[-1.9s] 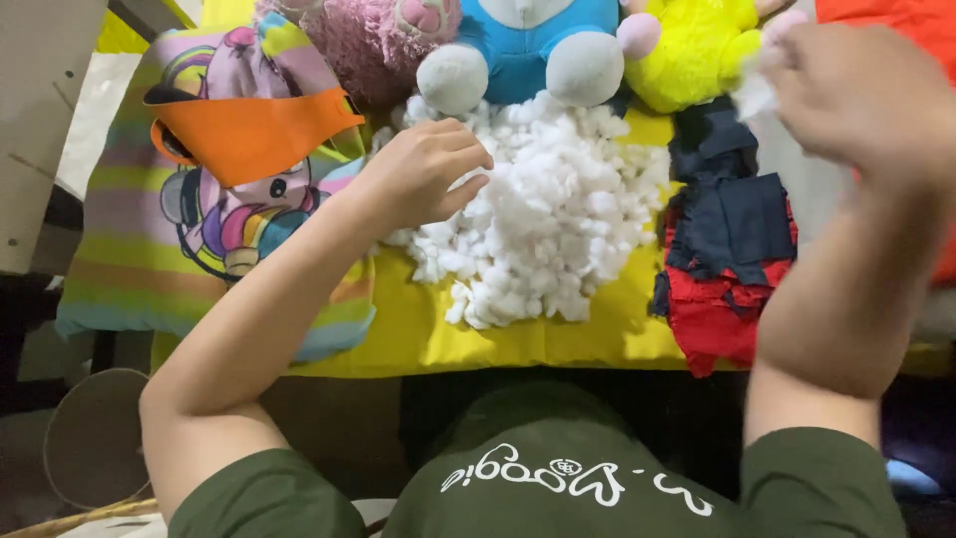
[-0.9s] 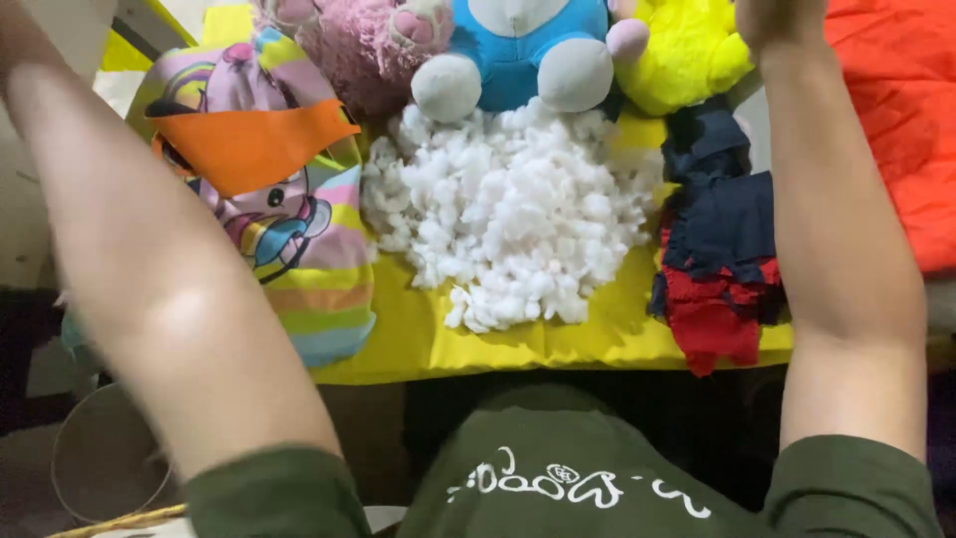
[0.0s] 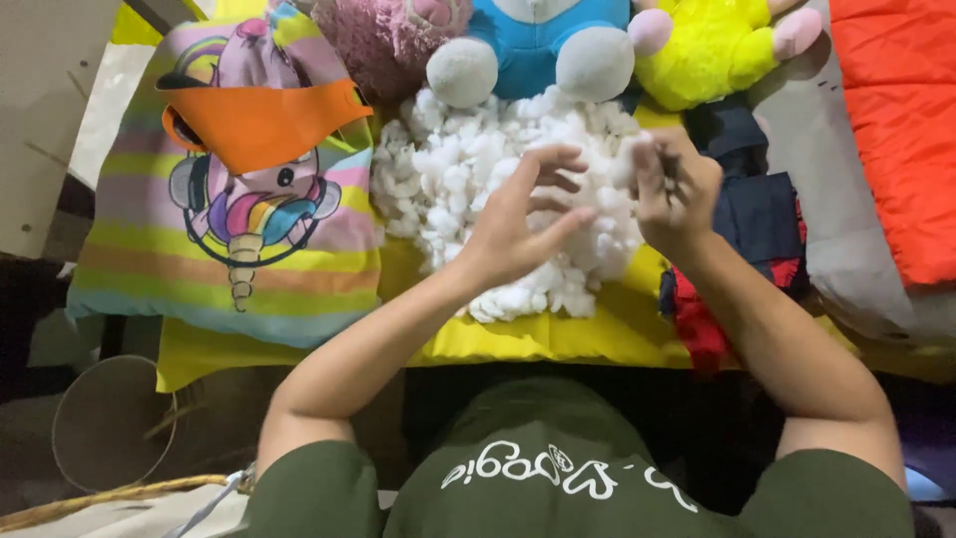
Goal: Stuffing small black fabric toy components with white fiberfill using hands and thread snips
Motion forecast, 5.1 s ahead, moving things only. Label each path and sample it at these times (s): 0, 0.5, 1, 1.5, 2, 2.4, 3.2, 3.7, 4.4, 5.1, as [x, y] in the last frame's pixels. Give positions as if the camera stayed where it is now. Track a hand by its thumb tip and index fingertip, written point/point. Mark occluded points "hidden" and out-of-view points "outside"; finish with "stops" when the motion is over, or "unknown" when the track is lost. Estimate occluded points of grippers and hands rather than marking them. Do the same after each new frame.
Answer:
black thread snips: [668, 176] [628, 149] [628, 150] [629, 151] [628, 154] [614, 157] [601, 161] [594, 164] [582, 170] [585, 169]
white fiberfill tuft: [621, 164] [581, 148] [570, 174] [583, 137] [583, 151] [563, 163] stops
left hand: [591, 212]/[577, 158] [573, 157]/[560, 153] [560, 168]/[579, 174] [586, 145]/[578, 133] [571, 156]/[582, 127] [548, 168]/[561, 164] [563, 172]/[565, 134] stops
right hand: [644, 150]/[639, 157] [613, 150]/[606, 157] [691, 123]/[679, 120] [599, 155]/[614, 130] [606, 149]/[609, 130] [590, 156]/[598, 135] [585, 169]/[587, 145] [584, 173]/[585, 150] [581, 167]/[570, 159] [581, 174]/[577, 157]

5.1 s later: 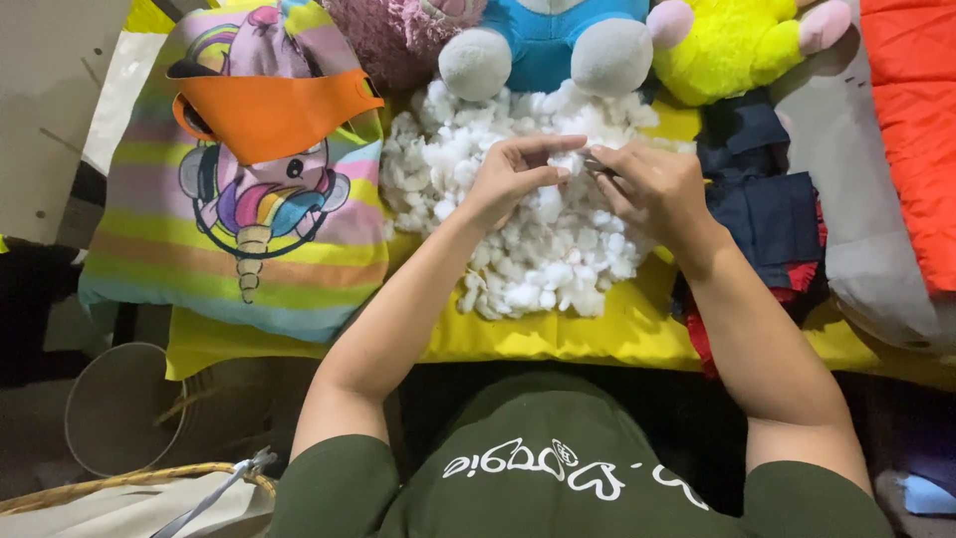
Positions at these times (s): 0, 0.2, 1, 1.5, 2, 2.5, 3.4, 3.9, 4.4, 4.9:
black thread snips: [597, 166] [593, 168] [606, 164] [605, 168] [590, 176] [583, 174] [583, 177] [582, 175] [641, 166] [676, 160]
left hand: [574, 174]/[582, 135] [571, 175]/[580, 140] [561, 157]/[574, 126] [576, 169]/[582, 135] [583, 186]/[588, 145] [577, 187]/[585, 146] [579, 194]/[590, 143] [578, 192]/[588, 141] [566, 159]/[580, 135] [551, 147]/[559, 143]
right hand: [593, 171]/[589, 153] [592, 171]/[587, 158] [592, 168]/[590, 145] [594, 178]/[597, 150] [590, 174]/[578, 169] [590, 175]/[580, 178] [591, 177]/[574, 171] [591, 176]/[579, 173] [599, 161]/[617, 142] [643, 135]/[647, 133]

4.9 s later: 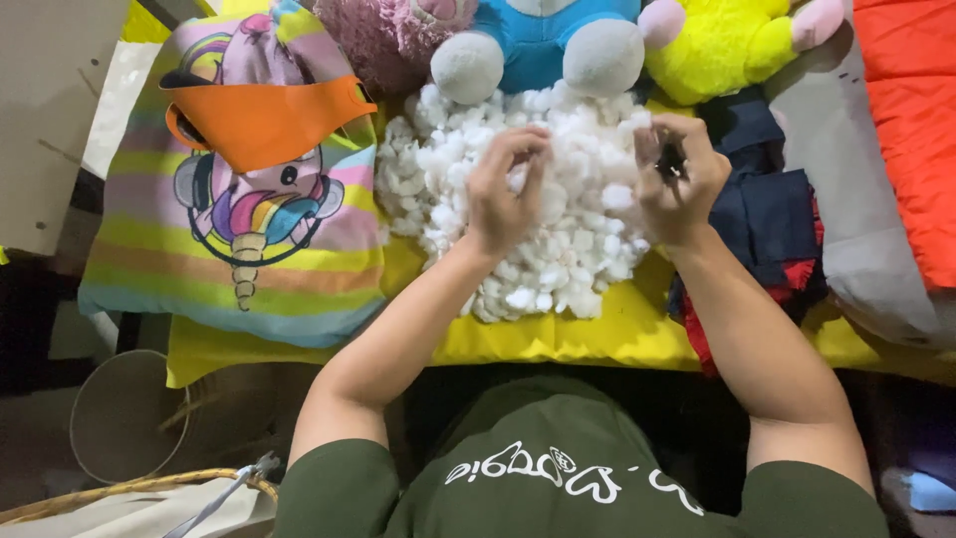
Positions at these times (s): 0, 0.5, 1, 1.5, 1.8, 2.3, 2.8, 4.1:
black thread snips: [669, 158] [667, 144] [792, 108] [740, 121] hidden hidden hidden hidden
small dark fabric toy piece: hidden hidden hidden hidden hidden hidden [654, 99] [557, 152]
left hand: [543, 147]/[551, 143] [569, 164]/[570, 162] [575, 169]/[579, 163] [577, 171]/[574, 172] [576, 172]/[575, 174] [575, 172]/[574, 172] [580, 179]/[566, 135] [548, 169]/[551, 138]
right hand: [635, 133]/[640, 132] [646, 143]/[636, 131] [765, 88]/[770, 90] [713, 124]/[747, 106] [696, 123]/[680, 114] [655, 110]/[665, 108] [690, 84]/[695, 89] [719, 165]/[710, 147]

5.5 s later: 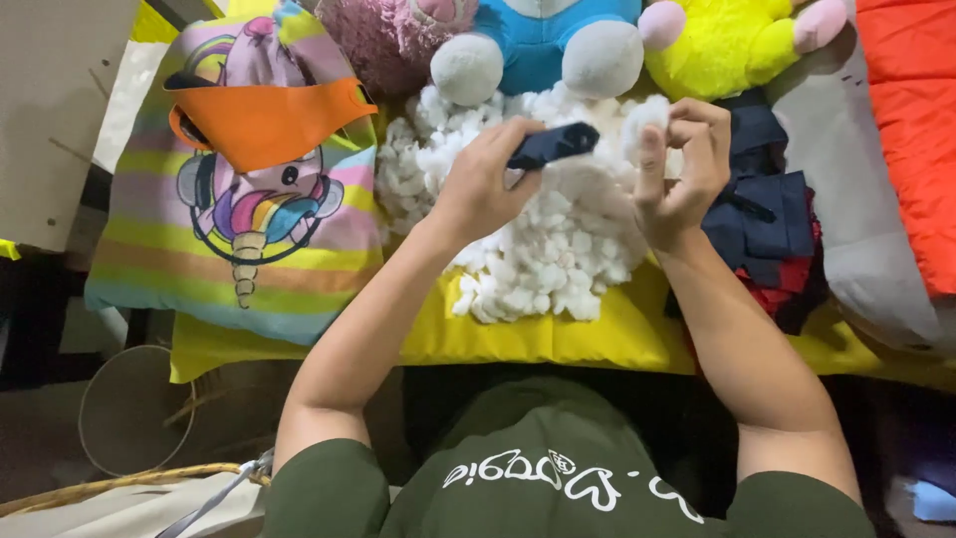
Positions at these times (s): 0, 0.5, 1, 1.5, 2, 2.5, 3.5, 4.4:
small dark fabric toy piece: [553, 145] [533, 159] [536, 168] [533, 174] [530, 166] [541, 163] [515, 139] [545, 172]
white fiberfill tuft: [644, 127] [613, 147] [585, 165] [563, 154] [565, 154] [606, 152] hidden hidden
left hand: [534, 167]/[544, 130] [532, 175]/[526, 142] [531, 183]/[540, 147] [527, 174]/[542, 145] [530, 174]/[542, 145] [536, 172]/[541, 146] [522, 154]/[507, 141] [531, 170]/[547, 143]
right hand: [650, 129]/[654, 144] [609, 163]/[609, 110] [562, 154]/[571, 160] [555, 172]/[561, 176] [580, 154]/[578, 153] [607, 129]/[598, 126] [578, 147]/[575, 124] [563, 166]/[572, 176]

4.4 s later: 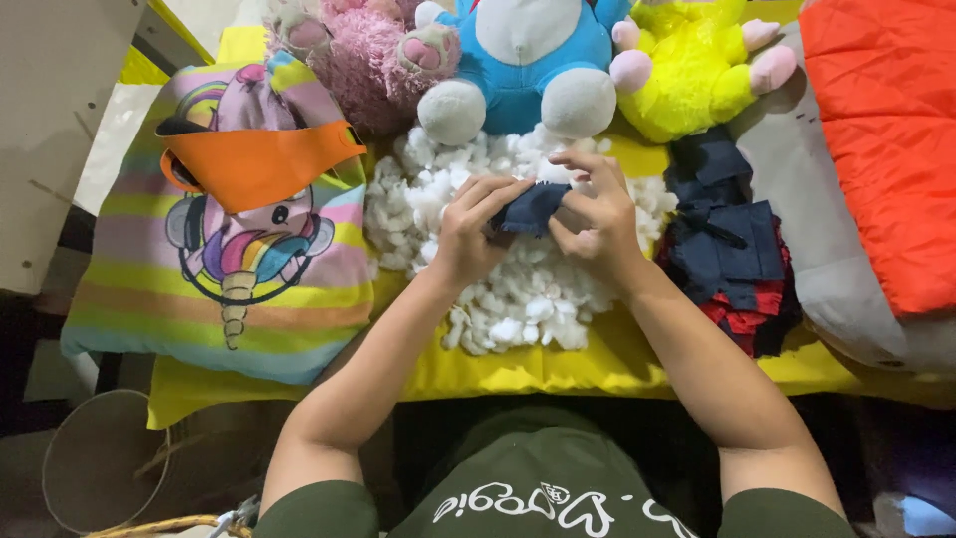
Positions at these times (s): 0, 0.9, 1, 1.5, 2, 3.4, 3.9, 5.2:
small dark fabric toy piece: [530, 209] [531, 210] [523, 204] [509, 191] [488, 176] [500, 189] [520, 209] [539, 185]
left hand: [517, 207]/[531, 182] [513, 216]/[534, 182] [514, 213]/[528, 181] [501, 192]/[510, 172] [488, 182]/[490, 161] [479, 183]/[479, 177] [504, 213]/[492, 224] [501, 191]/[499, 182]
right hand: [546, 202]/[556, 213] [554, 201]/[558, 205] [570, 184]/[573, 187] [577, 181]/[577, 165] [563, 182]/[572, 184] [548, 203]/[562, 175] [523, 218]/[528, 200] [553, 200]/[563, 181]

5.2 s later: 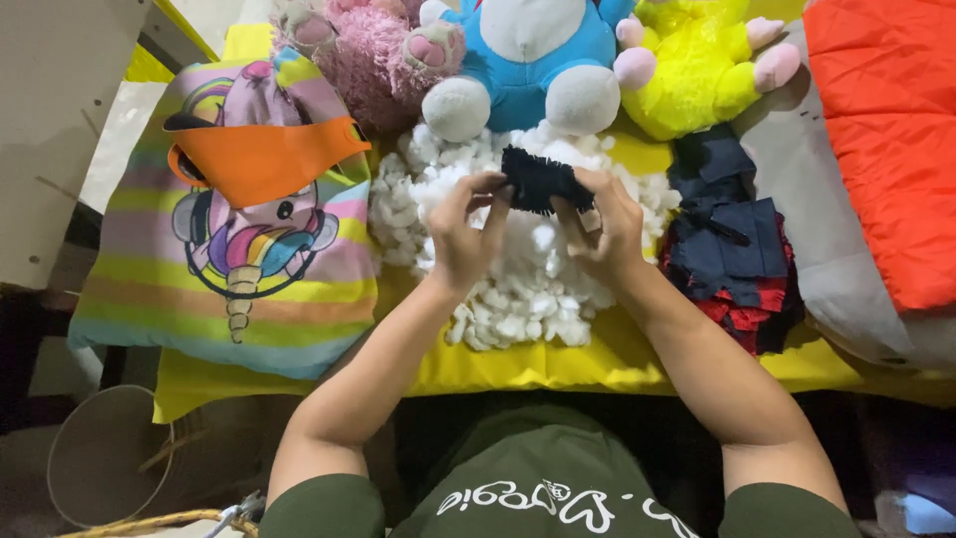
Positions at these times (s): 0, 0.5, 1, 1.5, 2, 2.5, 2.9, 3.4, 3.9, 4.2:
small dark fabric toy piece: [544, 181] [541, 186] [547, 182] [538, 194] [530, 200] [529, 204] [525, 206] [524, 206] [516, 200] [513, 200]
left hand: [506, 187]/[504, 178] [518, 194]/[514, 184] [523, 203]/[513, 190] [525, 214]/[517, 212] [542, 220]/[532, 191] [538, 225]/[527, 190] [543, 225]/[532, 199] [540, 223]/[538, 209] [541, 216]/[534, 203] [548, 214]/[535, 199]
right hand: [557, 197]/[568, 177] [565, 193]/[564, 175] [570, 189]/[568, 171] [560, 189]/[563, 180] [568, 188]/[561, 183] [560, 199]/[560, 193] stops

